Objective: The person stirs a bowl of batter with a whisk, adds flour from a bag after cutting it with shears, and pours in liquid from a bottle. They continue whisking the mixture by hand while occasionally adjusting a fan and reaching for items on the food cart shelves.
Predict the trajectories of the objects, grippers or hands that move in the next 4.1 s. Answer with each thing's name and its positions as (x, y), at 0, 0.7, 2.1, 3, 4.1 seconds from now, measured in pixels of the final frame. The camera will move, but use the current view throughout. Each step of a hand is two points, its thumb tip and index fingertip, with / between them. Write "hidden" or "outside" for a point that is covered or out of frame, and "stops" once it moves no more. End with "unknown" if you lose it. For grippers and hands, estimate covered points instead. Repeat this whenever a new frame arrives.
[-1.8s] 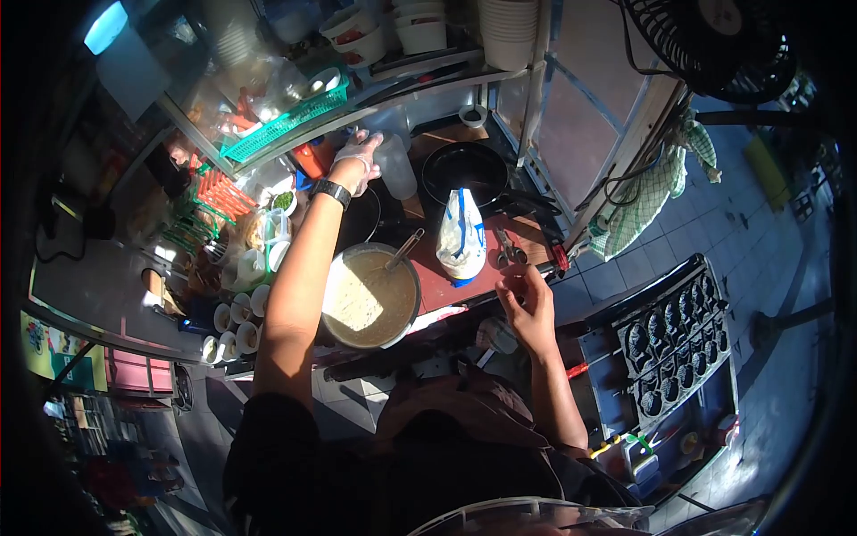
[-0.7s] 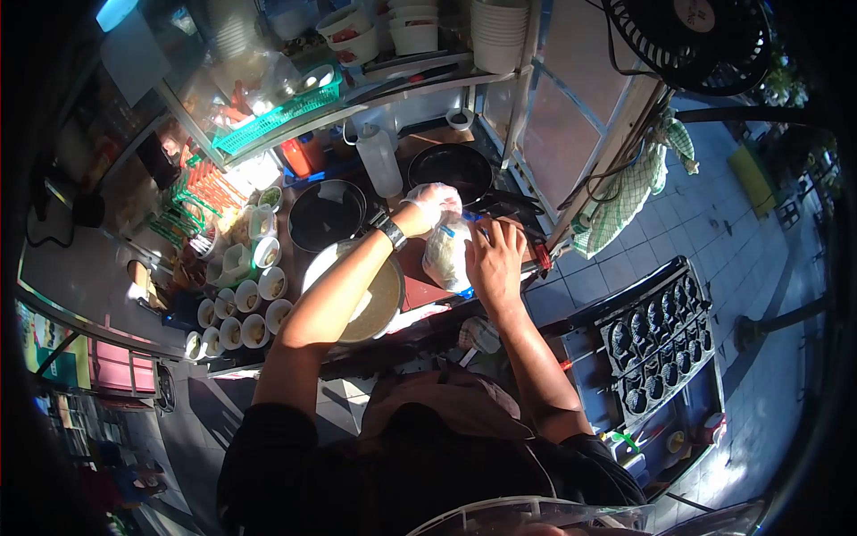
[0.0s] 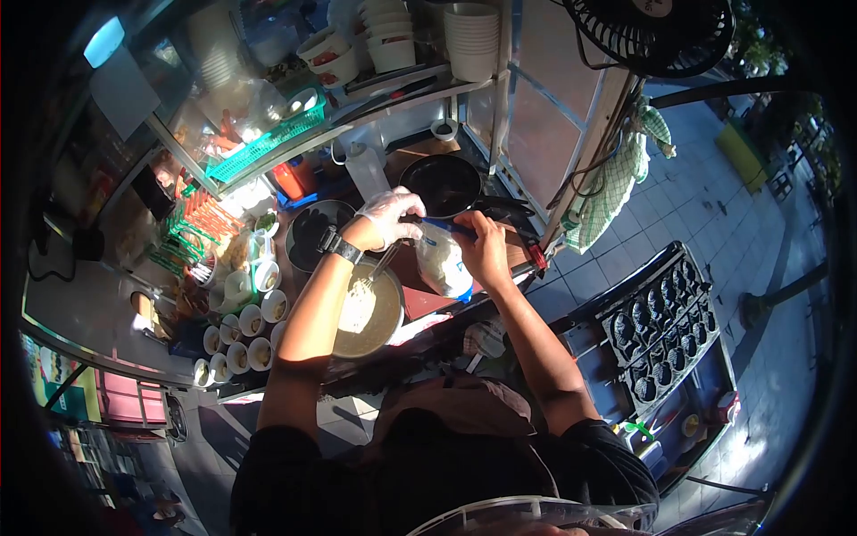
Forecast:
white and blue flour bag: (442, 259) (456, 253) (434, 256) (427, 261) (217, 339)
left hand: (417, 228)/(417, 213) (440, 235)/(441, 236) (436, 228)/(430, 233) (438, 227)/(431, 220) (164, 299)/(165, 294)
right hand: (457, 237)/(460, 222) (487, 241)/(492, 231) (438, 250)/(443, 230) (443, 233)/(446, 229) (214, 304)/(218, 310)

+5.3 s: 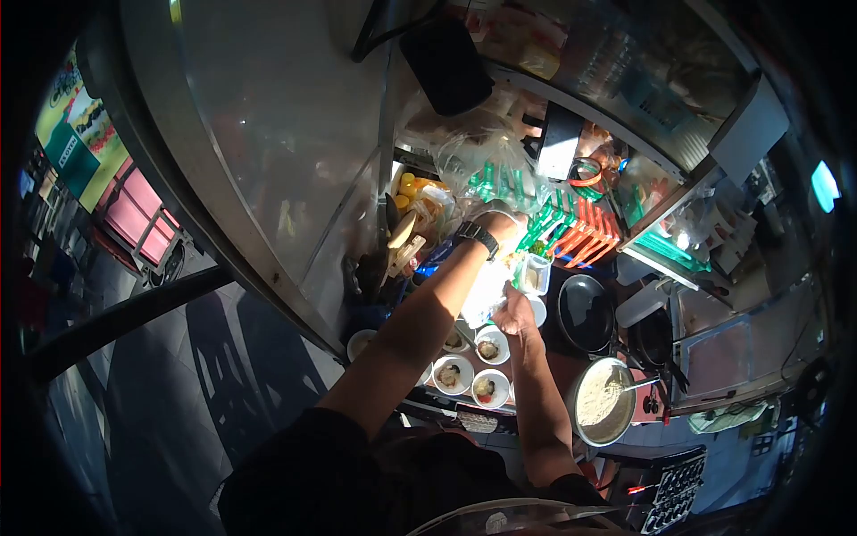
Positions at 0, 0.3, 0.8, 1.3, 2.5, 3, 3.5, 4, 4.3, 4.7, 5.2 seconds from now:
white and blue flour bag: (471, 284) (450, 234) hidden hidden hidden hidden hidden hidden hidden hidden hidden
metal whisk: (629, 387) (629, 387) (629, 387) (629, 387) (629, 387) (629, 387) (629, 387) (631, 391) (627, 387) (615, 399) (628, 394)
left hand: (517, 212)/(509, 223) (533, 211)/(529, 217) (530, 228)/(529, 226) (526, 231)/(525, 232) (528, 262)/(529, 260) (521, 283)/(537, 296) (485, 370)/(500, 377) (584, 392)/(580, 384) (579, 382)/(573, 376) (587, 379)/(579, 370) (580, 382)/(580, 375)
right hand: (507, 280)/(495, 276) (489, 258)/(473, 252) (463, 273)/(447, 265) (454, 276)/(438, 268) (460, 302)/(452, 287) (476, 304)/(475, 285) (617, 406)/(616, 393) (649, 376)/(647, 375) (650, 362)/(647, 367) (639, 364)/(635, 373) (657, 365)/(652, 371)

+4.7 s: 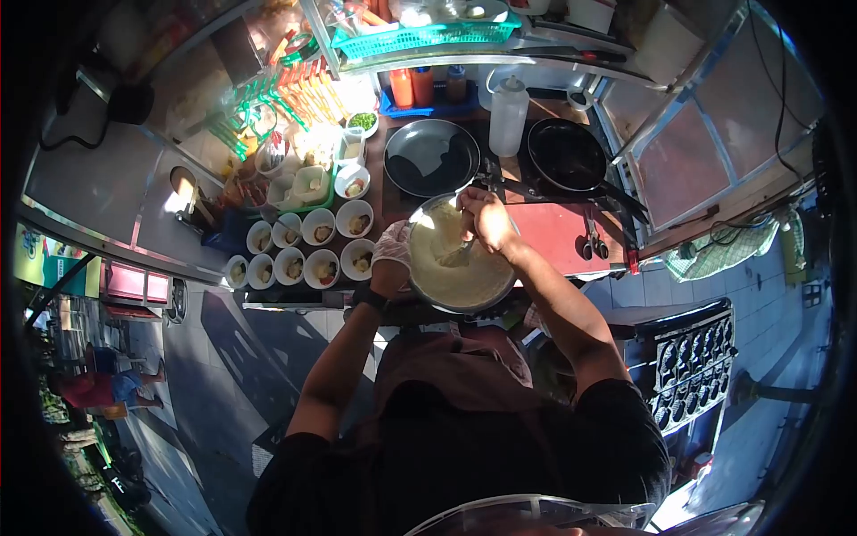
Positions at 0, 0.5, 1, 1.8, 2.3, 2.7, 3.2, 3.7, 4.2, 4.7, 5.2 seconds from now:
metal whisk: (463, 245) (463, 234) (476, 235) (480, 239) (472, 222) (470, 231) (456, 245) (461, 226) (469, 229) (464, 244) (458, 244)
left hand: (407, 229)/(404, 222) (406, 235)/(409, 227) (405, 233)/(408, 222) (406, 256)/(400, 248) (402, 249)/(403, 239) (402, 242)/(407, 234) (403, 246)/(411, 233) (408, 257)/(409, 257) (405, 245)/(405, 241) (407, 248)/(407, 249) (408, 248)/(408, 250)
right hand: (467, 189)/(463, 201) (488, 180)/(480, 191) (486, 178)/(478, 189) (478, 187)/(478, 200) (474, 167)/(472, 179) (464, 178)/(460, 190) (469, 188)/(464, 202) (483, 175)/(476, 186) (460, 169)/(457, 179) (458, 186)/(453, 195) (474, 186)/(468, 196)

